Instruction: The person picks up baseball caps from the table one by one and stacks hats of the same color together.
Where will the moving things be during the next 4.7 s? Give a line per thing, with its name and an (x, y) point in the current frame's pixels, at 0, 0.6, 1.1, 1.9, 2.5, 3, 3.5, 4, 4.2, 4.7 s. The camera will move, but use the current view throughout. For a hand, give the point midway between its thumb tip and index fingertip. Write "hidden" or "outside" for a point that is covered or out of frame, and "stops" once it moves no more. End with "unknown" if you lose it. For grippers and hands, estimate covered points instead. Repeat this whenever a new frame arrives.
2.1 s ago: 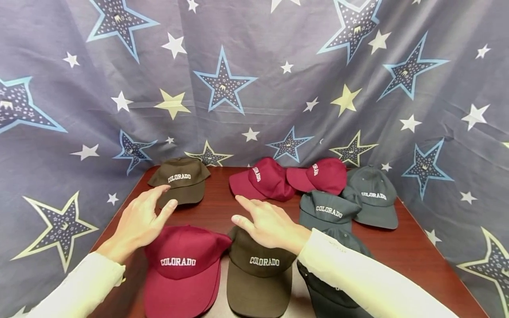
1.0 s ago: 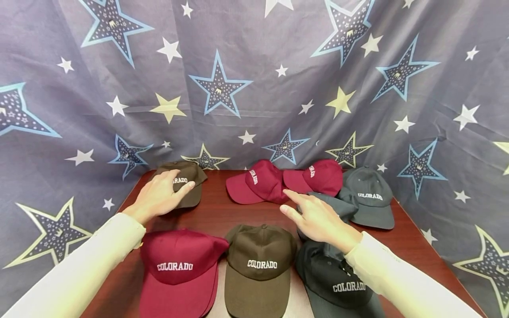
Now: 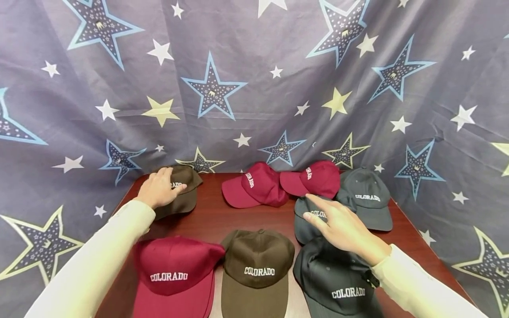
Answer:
brown Colorado baseball cap: (177, 188) (179, 188) (178, 194) (181, 202) (200, 190) (222, 202) (244, 229) (255, 249) (257, 256) (256, 268)
left hand: (174, 176) (173, 176) (171, 183) (177, 185) (195, 171) (217, 180) (240, 205) (255, 227) (256, 233) (258, 251)
right hand: (297, 204) (306, 205) (305, 205) (309, 206) (313, 205) (313, 206) (311, 209) stops

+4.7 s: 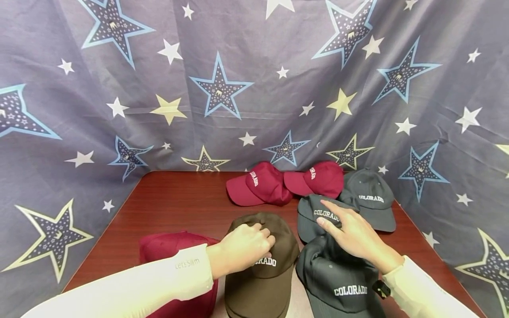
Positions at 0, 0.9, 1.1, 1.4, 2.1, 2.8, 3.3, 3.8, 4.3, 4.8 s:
dark gray Colorado baseball cap: (321, 217) (321, 217) (321, 217) (321, 217) (321, 217) (322, 216) (322, 205) (323, 198) (327, 203) (336, 215)
left hand: (262, 247) (261, 249) (260, 248) (257, 238) (227, 215) (210, 210) stops
right hand: (312, 209) (316, 206) (320, 202) (323, 202) (320, 201) (321, 201) (327, 187) (329, 176) (328, 177) (336, 186)

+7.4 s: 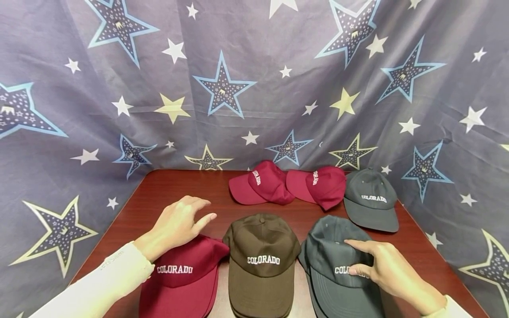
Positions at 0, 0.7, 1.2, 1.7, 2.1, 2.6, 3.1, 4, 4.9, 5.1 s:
dark gray Colorado baseball cap: (371, 200) (371, 200) (371, 200) (371, 200) (371, 200) (371, 200) (371, 200) (360, 201) (362, 197) (365, 194)
left hand: (207, 209) (205, 211) (201, 212) (200, 212) (200, 213) (193, 211) (186, 211) (184, 212) unknown
right hand: (337, 254) (337, 254) (345, 235) (357, 202) (364, 190) (366, 178) (370, 176) (368, 184) (380, 172) (385, 170)

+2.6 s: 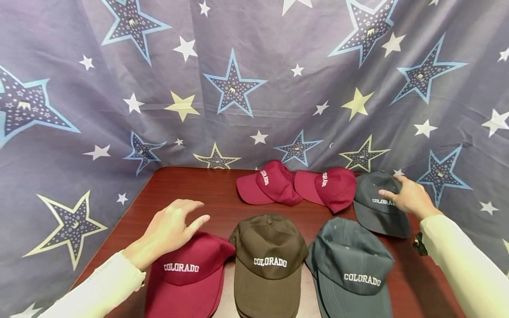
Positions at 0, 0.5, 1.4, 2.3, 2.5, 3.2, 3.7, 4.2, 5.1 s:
dark gray Colorado baseball cap: (381, 203) (381, 203) (380, 208) (387, 205) (390, 201) (389, 198) (374, 214) (363, 236) (353, 254)
right hand: (378, 182) (382, 179) (380, 188) (393, 176) (399, 173) (404, 168) (383, 179) (367, 197) (354, 223)

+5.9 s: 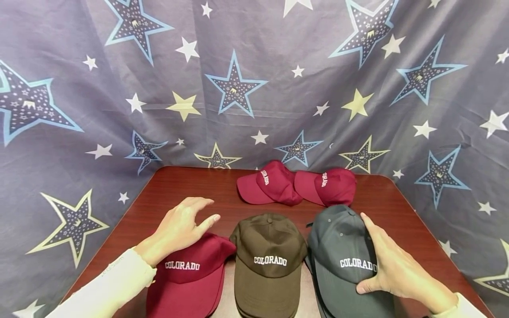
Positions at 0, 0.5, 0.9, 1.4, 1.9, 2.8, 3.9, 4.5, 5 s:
right hand: (349, 249) (350, 257) (349, 257) (350, 253) (355, 233) (371, 220) (373, 221) (376, 223) (376, 224)

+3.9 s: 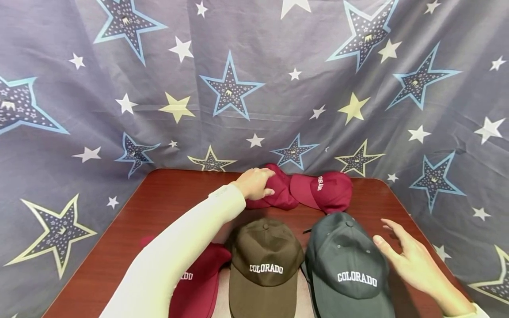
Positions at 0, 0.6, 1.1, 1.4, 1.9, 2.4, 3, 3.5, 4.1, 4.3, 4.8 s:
maroon Colorado baseball cap: (270, 187) (271, 186) (271, 186) (269, 187) (260, 193) (247, 197) (236, 186) (228, 189) (213, 203) (208, 214) (186, 243)
left hand: (268, 182) (266, 189) (268, 190) (268, 187) (257, 190) (248, 184) (235, 166) (229, 164) (219, 174) (216, 183) (199, 209)

